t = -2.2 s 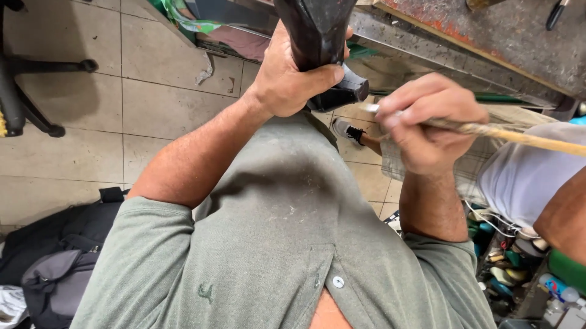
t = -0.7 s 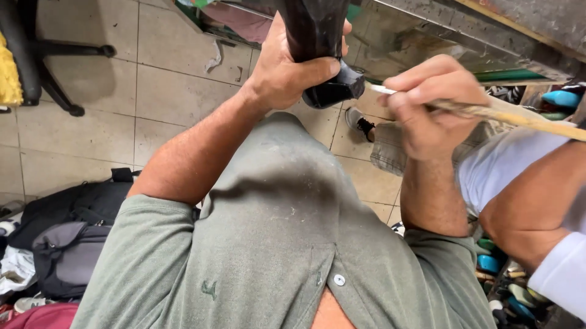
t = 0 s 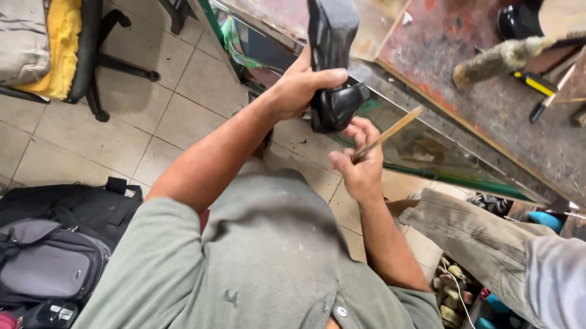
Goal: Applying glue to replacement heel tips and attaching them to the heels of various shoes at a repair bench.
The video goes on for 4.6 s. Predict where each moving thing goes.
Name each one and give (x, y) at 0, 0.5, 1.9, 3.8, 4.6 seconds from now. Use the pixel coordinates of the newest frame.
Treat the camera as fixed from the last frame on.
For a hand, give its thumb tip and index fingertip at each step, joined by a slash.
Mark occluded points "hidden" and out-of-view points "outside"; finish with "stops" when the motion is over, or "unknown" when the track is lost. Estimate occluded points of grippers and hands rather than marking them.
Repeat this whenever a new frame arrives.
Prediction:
black heeled shoe: (333, 59) outside outside outside outside
black heeled shoe: (540, 20) (540, 20) (540, 20) hidden (387, 5)
thin wooden-handled brush: (385, 137) outside (585, 202) hidden (564, 122)
left hand: (345, 76)/(340, 50) outside outside (381, 77)/outside (331, 73)/(365, 85)
right hand: (333, 150)/(354, 122) outside (499, 158)/(507, 159) unknown

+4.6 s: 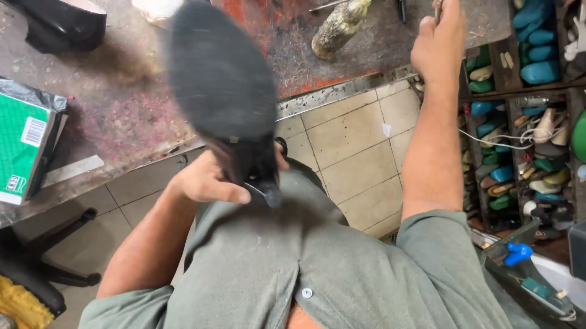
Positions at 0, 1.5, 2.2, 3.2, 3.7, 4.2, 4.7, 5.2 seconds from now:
black heeled shoe: (229, 110) (214, 109) (201, 110) (201, 119) (208, 117) (207, 122) (184, 97) (181, 105)
thin wooden-handled brush: (439, 9) (284, 68) (284, 68) (284, 68) (284, 68) (284, 68) (284, 68) outside
crusty glue squeeze bottle: (341, 27) (325, 54) (314, 61) (321, 80) (312, 75) (316, 76) (288, 26) (301, 31)
left hand: (247, 198)/(276, 163) (266, 113)/(264, 88) (261, 114)/(256, 99) (256, 128)/(257, 100) (261, 127)/(259, 105) (258, 131)/(260, 94) (223, 148)/(228, 89) (222, 157)/(216, 92)
right hand: (429, 17)/(431, 5) (330, 38)/(302, 52) (327, 46)/(292, 54) (330, 62)/(297, 71) (331, 48)/(293, 64) (333, 68)/(297, 60) (264, 54)/(285, 2) (443, 4)/outside

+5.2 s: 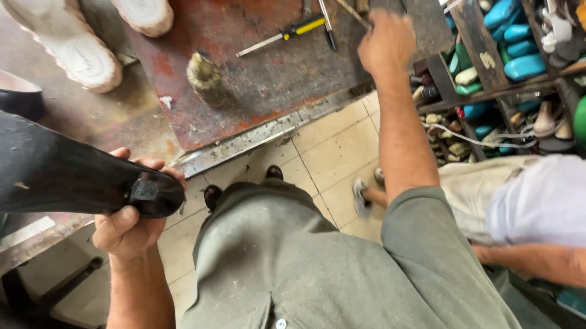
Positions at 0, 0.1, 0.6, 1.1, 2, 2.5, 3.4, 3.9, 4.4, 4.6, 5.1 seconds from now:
black heeled shoe: (73, 174) (58, 169) (112, 157) (123, 182) (317, 262) (337, 277) (261, 283) (191, 270) (217, 253) (256, 242) (309, 226)
thin wooden-handled brush: (353, 14) (344, 5) (170, 258) (116, 303) outside outside outside outside outside outside outside
left hand: (132, 213)/(127, 152) (133, 212)/(128, 149) (157, 199)/(159, 136) (161, 229)/(176, 187) (339, 297)/(343, 263) (357, 313)/(360, 280) (282, 326)/(294, 289) (208, 319)/(222, 281) (219, 301)/(249, 247) (250, 297)/(282, 248) (300, 291)/(317, 266)
right hand: (370, 30)/(368, 16) (374, 36)/(368, 25) (251, 191)/(267, 187) (192, 228)/(203, 229) (393, 306)/(404, 307) (394, 315)/(406, 316) outside outside outside outside (322, 308)/(320, 310)

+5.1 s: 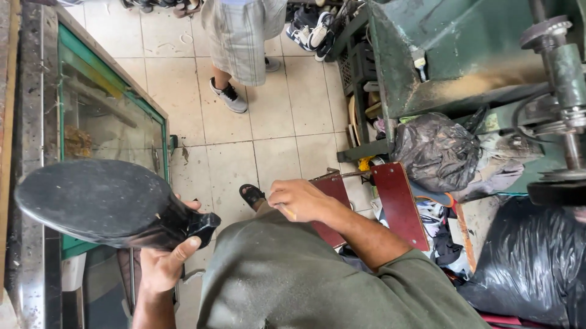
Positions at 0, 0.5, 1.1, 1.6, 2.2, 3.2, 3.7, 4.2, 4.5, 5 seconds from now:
black heeled shoe: (114, 208) (134, 232) (153, 219) (142, 230) (135, 205) (142, 214) (110, 252) outside outside outside
thin wooden-handled brush: (287, 211) (320, 175) outside (274, 154) (310, 169) (275, 162) (252, 153) (132, 222) (38, 292) outside
left hand: (195, 238)/(185, 209) (203, 250)/(192, 226) (212, 245)/(202, 222) (207, 247)/(199, 225) (192, 229)/(189, 201) (196, 228)/(191, 201) (194, 250)/(183, 236) (155, 312)/(127, 307) outside outside
right hand: (276, 206)/(275, 209) (286, 163)/(282, 167) outside (246, 169)/(247, 174) (253, 188)/(268, 183) (233, 188)/(241, 194) (252, 178)/(245, 176) (170, 267)/(127, 258) (98, 326)/(42, 319) outside

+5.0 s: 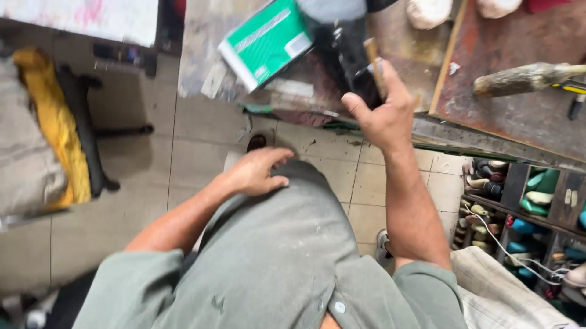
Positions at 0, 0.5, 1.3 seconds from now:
black heeled shoe: (343, 41) (347, 20) hidden
thin wooden-handled brush: (375, 69) (368, 64) (562, 113)
left hand: (287, 181)/(291, 152) (288, 167)/(298, 144) (342, 174)/(344, 156)
right hand: (347, 94)/(373, 60) (345, 97)/(393, 59) (540, 146)/(538, 133)

